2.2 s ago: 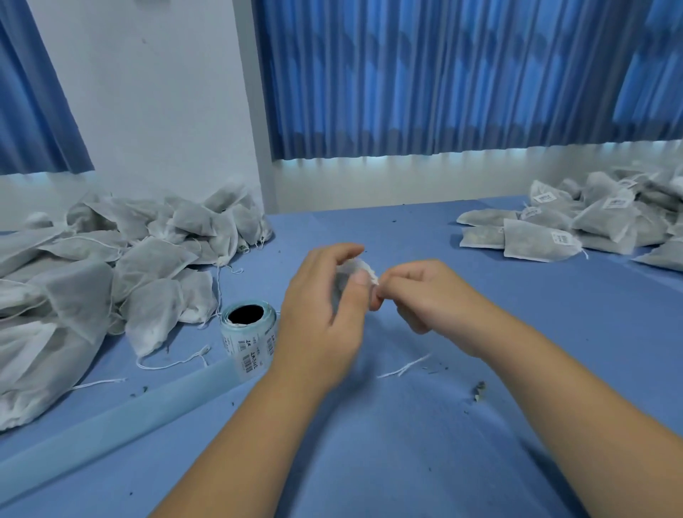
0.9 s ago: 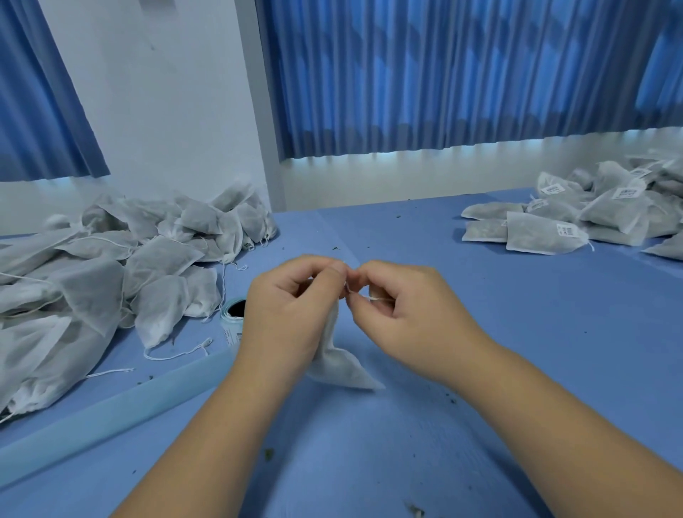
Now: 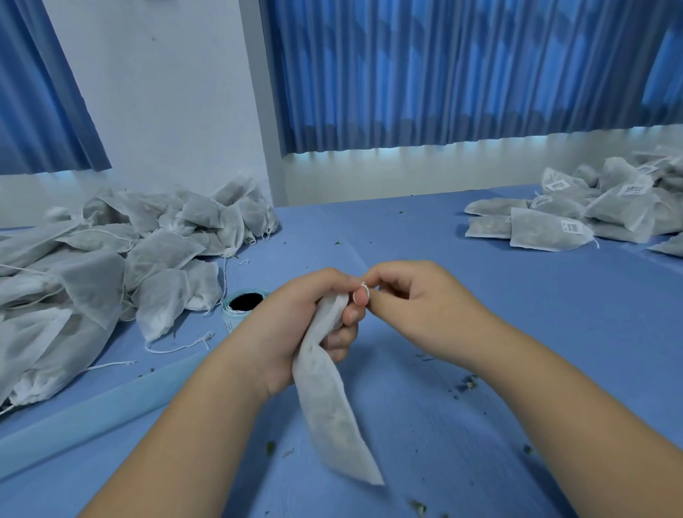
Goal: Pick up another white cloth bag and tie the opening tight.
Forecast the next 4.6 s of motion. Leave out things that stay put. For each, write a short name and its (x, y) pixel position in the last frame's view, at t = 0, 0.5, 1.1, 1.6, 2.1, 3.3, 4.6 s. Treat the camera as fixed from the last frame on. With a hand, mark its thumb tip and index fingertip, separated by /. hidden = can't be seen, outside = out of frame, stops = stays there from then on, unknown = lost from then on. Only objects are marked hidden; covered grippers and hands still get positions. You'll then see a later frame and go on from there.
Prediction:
left hand: (368, 296)/(360, 308) (350, 285)/(350, 302) (356, 292)/(357, 311) (363, 307)/(363, 320) (362, 301)/(357, 310) (359, 289)/(364, 307) (358, 291)/(358, 307)
right hand: (360, 292)/(355, 308) (353, 283)/(357, 299) (362, 298)/(363, 304) (370, 309)/(368, 315) (375, 300)/(375, 301) (362, 295)/(359, 311) (357, 293)/(352, 307)

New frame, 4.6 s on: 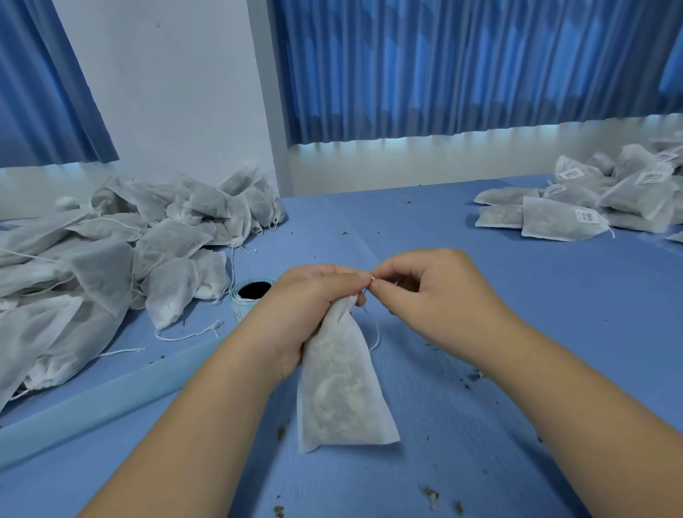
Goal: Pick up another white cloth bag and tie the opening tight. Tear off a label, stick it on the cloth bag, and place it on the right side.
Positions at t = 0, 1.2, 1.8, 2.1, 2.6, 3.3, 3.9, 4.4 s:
white cloth drawstring bag: (341, 382) (335, 360) (369, 364) (371, 332) (363, 321) (353, 321) (220, 397) (212, 405)
left hand: (368, 279)/(369, 294) (349, 259)/(347, 281) (400, 308)/(403, 323) (377, 287)/(363, 302) (354, 258)/(344, 282) (358, 277)/(353, 296) (192, 347)/(188, 368) (171, 356)/(167, 375)
right hand: (367, 281)/(363, 295) (394, 256)/(398, 263) (454, 219)/(477, 227) (427, 214)/(450, 217) (372, 284)/(366, 288) (373, 296)/(346, 293) (306, 312)/(288, 306) (247, 347)/(229, 325)

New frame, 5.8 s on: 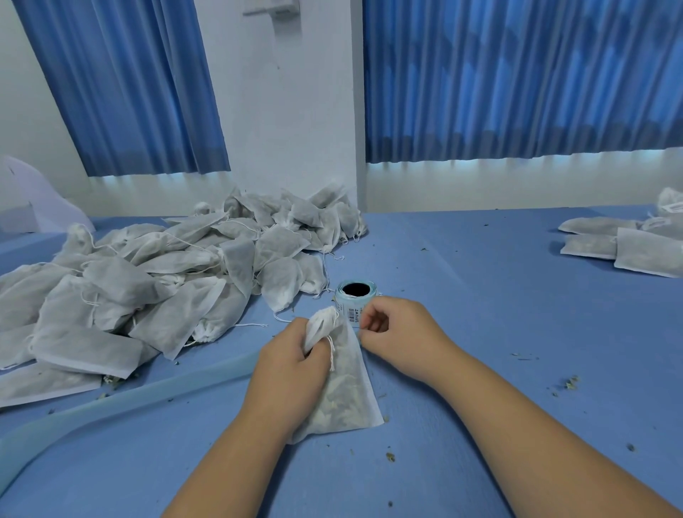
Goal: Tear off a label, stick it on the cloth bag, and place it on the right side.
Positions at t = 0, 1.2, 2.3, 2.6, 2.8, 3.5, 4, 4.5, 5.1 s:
white cloth drawstring bag: (339, 379) (338, 381) (331, 381) (332, 381) (337, 381) (409, 344) (442, 351) (440, 352) (421, 343)
white barcode label: hidden (370, 336) (383, 337) (400, 333) (395, 329) (463, 260) (472, 254) (450, 278) (435, 295)
left hand: (318, 336)/(309, 353) (311, 336)/(310, 353) (304, 335)/(303, 349) (305, 336)/(298, 353) (313, 336)/(308, 353) (412, 307)/(409, 315) (453, 319)/(444, 329) (444, 323)/(459, 324) (430, 288)/(450, 303)
right hand: (361, 333)/(362, 332) (378, 332)/(372, 322) (394, 331)/(378, 330) (412, 326)/(392, 325) (413, 331)/(388, 324) (468, 285)/(439, 268) (477, 275)/(455, 261) (464, 291)/(449, 282) (457, 307)/(429, 302)

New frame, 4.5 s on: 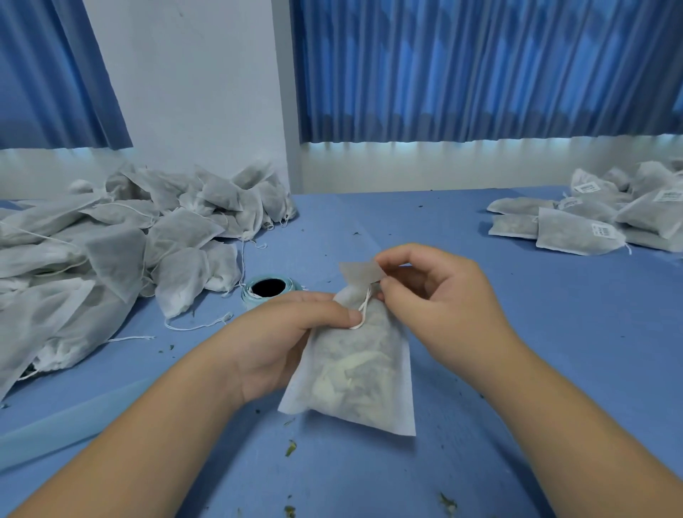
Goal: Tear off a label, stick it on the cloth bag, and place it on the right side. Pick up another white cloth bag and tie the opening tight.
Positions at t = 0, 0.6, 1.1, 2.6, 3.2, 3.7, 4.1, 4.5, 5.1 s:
white cloth drawstring bag: (355, 363) (331, 353) (332, 341) (384, 333) (571, 208) (640, 218) stops
white barcode label: (362, 272) (348, 295) (338, 298) (362, 289) (530, 199) (643, 213) stops
white cloth drawstring bag: (179, 281) (179, 281) (179, 281) (179, 281) (179, 281) (179, 281) (179, 281) (178, 265) (309, 195)
left hand: (360, 326)/(379, 325) (343, 284)/(368, 300) (339, 285)/(351, 298) (361, 294)/(376, 295) (442, 221)/(456, 237) (443, 223)/(451, 224) (224, 251)/(229, 258) (190, 290)/(170, 293) (311, 185)/(311, 193)
right hand: (385, 284)/(365, 276) (377, 303)/(345, 301) (348, 314)/(342, 316) (372, 269)/(356, 288) (549, 240)/(550, 234) (486, 248)/(488, 248) (344, 275)/(339, 272) (334, 290)/(325, 291) (329, 239)/(327, 224)

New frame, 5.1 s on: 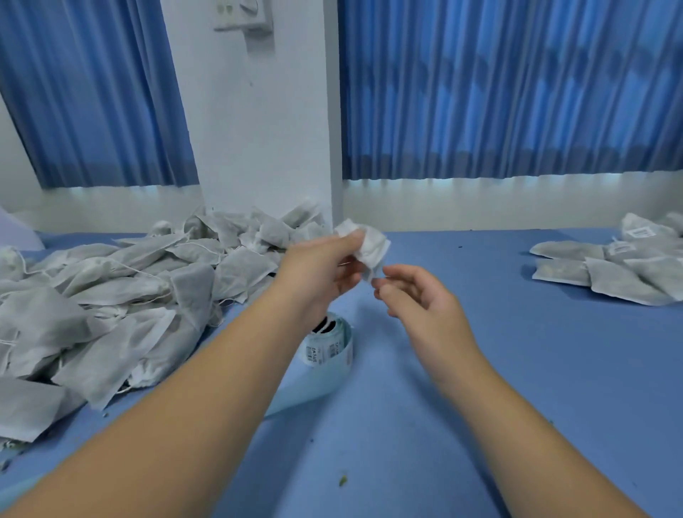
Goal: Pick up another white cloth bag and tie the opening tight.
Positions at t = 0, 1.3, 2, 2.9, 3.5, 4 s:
white cloth drawstring bag: (363, 246) (420, 367) (420, 418) (401, 417) (427, 394) (416, 426)
left hand: (365, 237)/(365, 244) (430, 305)/(448, 282) (466, 316)/(480, 338) (437, 329)/(441, 344) (430, 297)/(452, 305) (462, 331)/(466, 355)
right hand: (380, 286)/(378, 273) (445, 303)/(454, 318) (482, 313)/(488, 330) (457, 302)/(461, 315) (432, 324)/(434, 346) (458, 313)/(462, 331)

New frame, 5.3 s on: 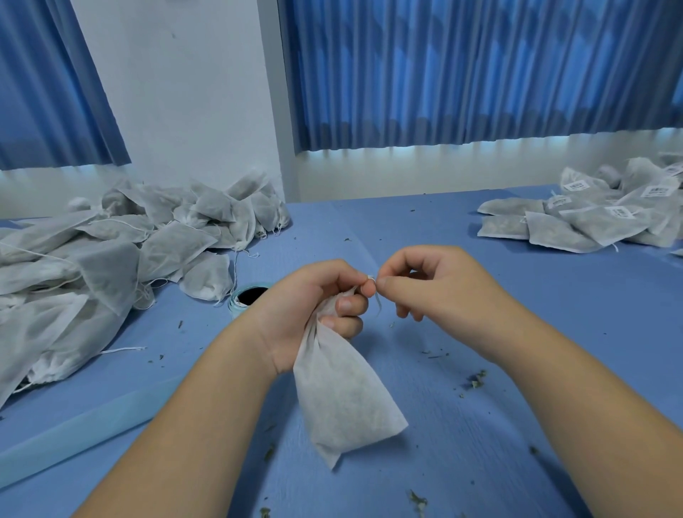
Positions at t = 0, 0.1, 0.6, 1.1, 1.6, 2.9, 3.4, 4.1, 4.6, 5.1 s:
white cloth drawstring bag: (341, 393) (341, 396) (342, 392) (343, 387) (343, 375) (353, 385) (359, 389) (352, 391) (361, 378) (351, 384)
left hand: (367, 285)/(365, 296) (370, 288)/(367, 298) (380, 295)/(380, 308) (387, 291)/(391, 300) (385, 276)/(378, 289) (392, 289)/(387, 301) (386, 282)/(387, 301) (389, 285)/(392, 300) (383, 277)/(381, 288) (385, 285)/(382, 299)
right hand: (374, 282)/(376, 292) (375, 286)/(377, 295) (381, 294)/(388, 302) (399, 295)/(393, 303) (395, 278)/(395, 278) (394, 299)/(391, 308) (390, 290)/(390, 283) (388, 287)/(390, 272) (385, 282)/(386, 285) (382, 288)/(386, 303)

